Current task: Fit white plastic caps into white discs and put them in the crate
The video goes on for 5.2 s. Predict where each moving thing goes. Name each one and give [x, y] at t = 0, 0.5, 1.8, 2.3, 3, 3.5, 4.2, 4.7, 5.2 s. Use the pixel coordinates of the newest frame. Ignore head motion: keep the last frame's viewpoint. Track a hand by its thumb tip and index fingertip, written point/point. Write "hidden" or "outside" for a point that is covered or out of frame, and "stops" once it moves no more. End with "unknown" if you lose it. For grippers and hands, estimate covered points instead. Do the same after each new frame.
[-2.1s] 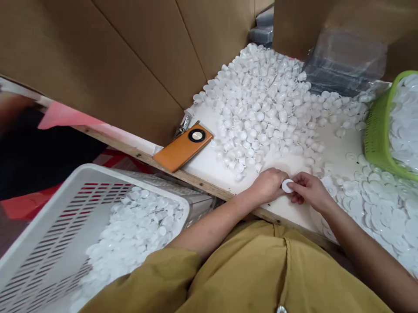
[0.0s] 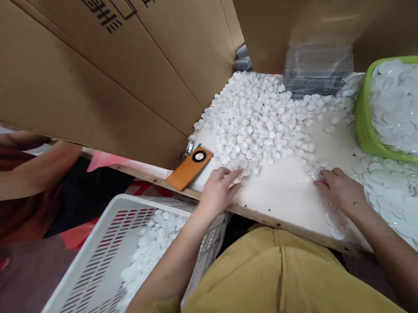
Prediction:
white plastic disc: [318, 177] [317, 180] [283, 182] [282, 184] [284, 183] [282, 185] [281, 182] hidden hidden
left hand: [238, 181]/[240, 170] [268, 185]/[270, 184] [287, 185]/[284, 182] [285, 189]/[282, 185] [282, 189]/[282, 185] [284, 190]/[283, 186] [284, 193]/[282, 185] unknown
right hand: [318, 180]/[322, 178] [319, 181]/[319, 176] [280, 180]/[289, 181] [279, 182]/[288, 183] [281, 181]/[291, 182] [279, 183]/[288, 184] [277, 185]/[285, 183] [307, 181]/[308, 181] [313, 178]/[309, 175]

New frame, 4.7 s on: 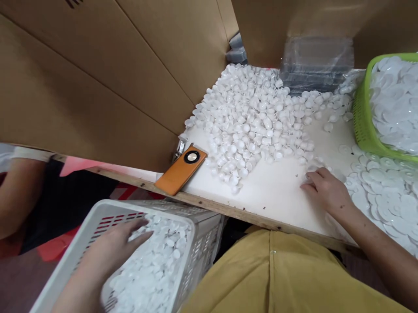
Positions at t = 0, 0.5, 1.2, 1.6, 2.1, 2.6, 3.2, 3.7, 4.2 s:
white plastic disc: [307, 180] [309, 176] [280, 184] [278, 182] [276, 185] hidden hidden hidden hidden
white plastic disc: hidden hidden hidden hidden hidden [331, 176] [324, 184] [315, 182] [287, 185]
right hand: [306, 182]/[307, 182] [312, 179]/[308, 176] [277, 181]/[284, 182] [275, 183]/[283, 181] [280, 182]/[285, 181] [331, 180]/[327, 174] [316, 186]/[317, 182] [309, 183]/[310, 182] [288, 186]/[287, 185]

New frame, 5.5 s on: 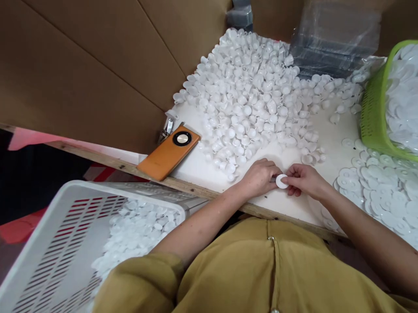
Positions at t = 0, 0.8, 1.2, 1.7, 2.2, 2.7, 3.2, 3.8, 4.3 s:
white plastic disc: hidden hidden hidden hidden [336, 172] [284, 176] [281, 178] [281, 177] hidden
left hand: [285, 183]/[281, 179] [286, 185]/[278, 176] [280, 187]/[282, 180] [141, 216]/[136, 210] [281, 154]/[281, 151] [285, 180]/[280, 174] [285, 182]/[280, 176] [284, 182]/[280, 174] [137, 226]/[130, 223]
right hand: [279, 180]/[286, 179] [281, 180]/[286, 175] [311, 167]/[314, 170] [350, 164]/[349, 166] [332, 170]/[332, 171] [283, 175]/[288, 174] [280, 177]/[287, 177] [278, 177]/[285, 173] [334, 175]/[337, 167]

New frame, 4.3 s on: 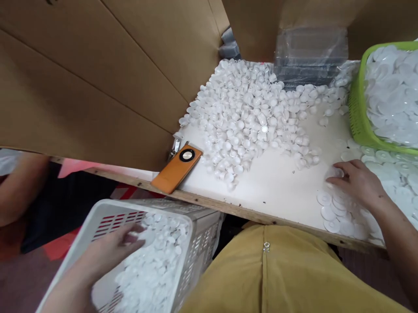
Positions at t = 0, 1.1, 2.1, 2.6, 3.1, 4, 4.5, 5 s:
white plastic disc: [334, 174] [309, 177] [287, 182] [270, 185] [268, 182] hidden hidden hidden
small white plastic cap: hidden [268, 173] [270, 181] hidden hidden hidden hidden hidden
white plastic disc: hidden hidden hidden hidden hidden [334, 183] [324, 179] [274, 189]
small white plastic cap: hidden hidden hidden hidden hidden hidden [253, 186] [272, 178]
left hand: [152, 235]/[147, 233] [270, 178]/[272, 171] [271, 188]/[272, 178] [273, 187]/[270, 184] [270, 188]/[266, 182] [176, 214]/[175, 209] [254, 192]/[254, 184] [274, 190]/[275, 174]
right hand: [331, 175]/[335, 167] [308, 180]/[310, 178] [284, 179]/[288, 181] [268, 182]/[275, 181] [267, 181]/[274, 179] [332, 189]/[336, 184] [322, 182]/[321, 178] [272, 186]/[276, 186]

